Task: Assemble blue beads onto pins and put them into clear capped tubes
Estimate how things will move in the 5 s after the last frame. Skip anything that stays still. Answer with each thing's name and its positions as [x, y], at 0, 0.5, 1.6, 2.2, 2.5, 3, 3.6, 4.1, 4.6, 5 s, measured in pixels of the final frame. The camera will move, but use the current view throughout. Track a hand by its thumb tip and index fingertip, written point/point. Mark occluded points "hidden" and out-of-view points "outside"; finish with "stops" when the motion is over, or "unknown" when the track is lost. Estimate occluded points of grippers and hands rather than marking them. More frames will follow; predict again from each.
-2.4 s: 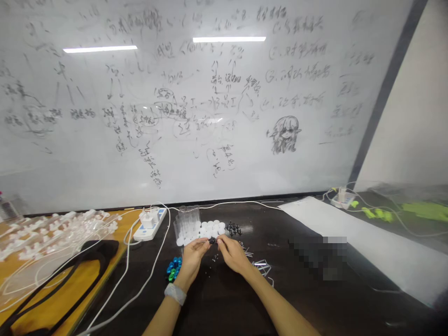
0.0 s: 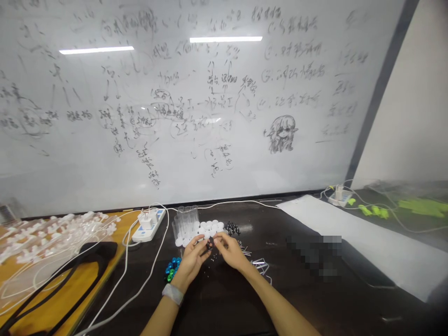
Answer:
dark bead on a pin: [211, 241] [219, 240] [225, 231] [210, 228] [210, 232] hidden hidden hidden hidden hidden
clear plastic tube: hidden [193, 234] [210, 242] stops
left hand: [206, 241]/[204, 236] [203, 234]/[197, 228] [215, 247]/[213, 237] stops
right hand: [215, 240]/[212, 240] [219, 233]/[218, 238] [228, 226]/[227, 227] [209, 222]/[209, 220] [209, 221]/[204, 217] [211, 223]/[206, 226] [214, 228]/[209, 232] [203, 231]/[208, 237] [213, 224]/[211, 226] [227, 253]/[228, 254]

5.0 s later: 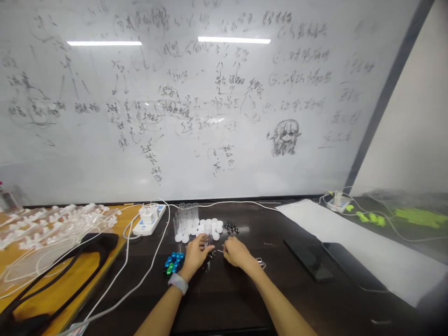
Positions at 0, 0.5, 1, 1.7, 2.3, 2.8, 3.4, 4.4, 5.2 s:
clear plastic tube: [209, 240] [209, 240] [209, 238] [208, 239] [209, 239] [208, 240] [207, 239] [206, 241] [236, 215]
white tube cap: [216, 236] [216, 236] [216, 236] [216, 236] [217, 236] [216, 227] [207, 227] [205, 231] [237, 204]
right hand: [225, 251]/[225, 252] [221, 222]/[217, 222] [209, 224]/[206, 221] [218, 223]/[215, 223] [217, 239]/[216, 239] [215, 230]/[214, 222] [209, 229]/[205, 224] [206, 237]/[203, 225] [236, 212]/[236, 202]

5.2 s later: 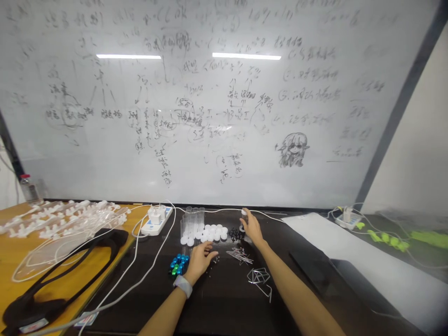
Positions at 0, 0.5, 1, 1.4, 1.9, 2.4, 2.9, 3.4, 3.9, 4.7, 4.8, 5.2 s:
blue bead: hidden hidden hidden hidden [206, 252] [209, 250] [213, 247] [213, 247] [213, 248] [218, 255] stops
thin metal pin: hidden hidden hidden hidden hidden hidden [230, 252] [229, 247] [232, 234] [219, 246] stops
left hand: [216, 252]/[214, 244] [215, 252]/[216, 248] [191, 249]/[194, 248] [190, 259]/[186, 256] [205, 257]/[208, 254] [213, 250]/[210, 246] [215, 251]/[214, 245] [215, 251]/[214, 244] [216, 252]/[214, 245] [221, 260]/[221, 254] stops
right hand: [243, 219]/[242, 209] [236, 225]/[237, 216] [231, 242]/[228, 243] [239, 236]/[237, 239] [239, 236]/[237, 238] [239, 239]/[237, 241] [231, 251]/[231, 253] [230, 245]/[231, 248] [234, 232]/[231, 228] [219, 240]/[216, 243] [218, 242]/[216, 246] [219, 242]/[219, 248]

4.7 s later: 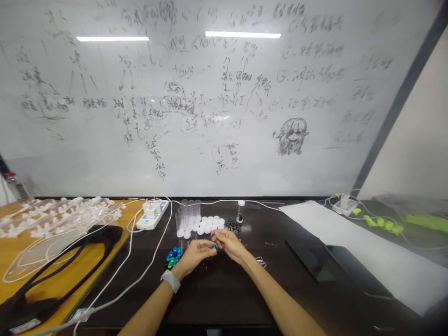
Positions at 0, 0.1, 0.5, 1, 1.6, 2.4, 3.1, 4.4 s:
blue bead: [214, 247] [214, 247] [214, 245] [213, 244] [213, 244] [212, 243] [209, 239] [210, 240]
left hand: [216, 252]/[217, 246] [216, 252]/[217, 247] [215, 250]/[216, 244] [214, 248]/[215, 241] [215, 249]/[215, 242] [213, 248]/[214, 239] [210, 245]/[209, 236] [213, 245]/[210, 238]
right hand: [215, 233]/[212, 236] [213, 234]/[211, 238] [214, 234]/[215, 240] [216, 230]/[216, 236] [214, 233]/[215, 237] [216, 235]/[214, 234] [218, 248]/[217, 250] [211, 238]/[210, 240]

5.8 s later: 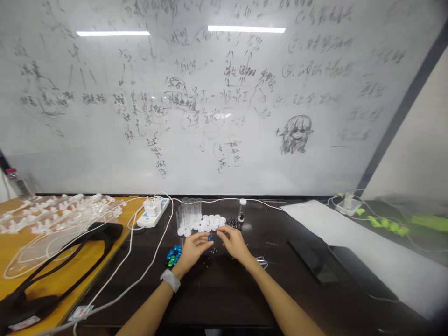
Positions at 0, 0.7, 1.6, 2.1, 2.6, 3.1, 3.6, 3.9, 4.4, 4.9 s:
small silver hex key: hidden hidden hidden hidden [244, 275] [237, 248] [222, 225] [220, 233] [217, 235] [217, 236]
left hand: [213, 243]/[211, 235] [213, 242]/[211, 235] [213, 243]/[211, 236] [213, 243]/[211, 236] [213, 243]/[211, 236] [214, 242]/[212, 235] [216, 234]/[214, 228] [217, 239]/[214, 232] stops
right hand: [219, 231]/[215, 231] [248, 253]/[248, 250] [254, 265]/[252, 260] [252, 281]/[244, 264] [247, 278]/[244, 275] [240, 257]/[242, 259] [224, 224]/[222, 226] [223, 234]/[221, 236] [221, 236]/[219, 238] [221, 238]/[218, 238]

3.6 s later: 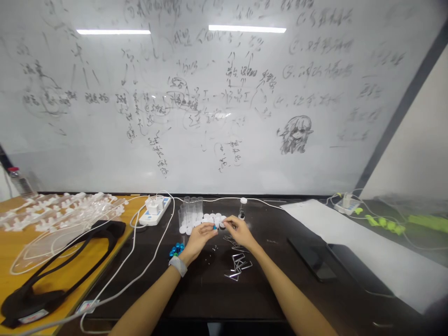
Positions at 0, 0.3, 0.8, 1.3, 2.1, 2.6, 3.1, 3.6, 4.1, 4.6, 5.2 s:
small silver hex key: [223, 223] [221, 232] [219, 233] stops
right hand: [225, 223]/[223, 224] [224, 232]/[222, 234] [222, 234]/[220, 236] [222, 236]/[219, 236] [220, 233]/[219, 233] [224, 237]/[216, 234] [221, 235]/[220, 237] stops

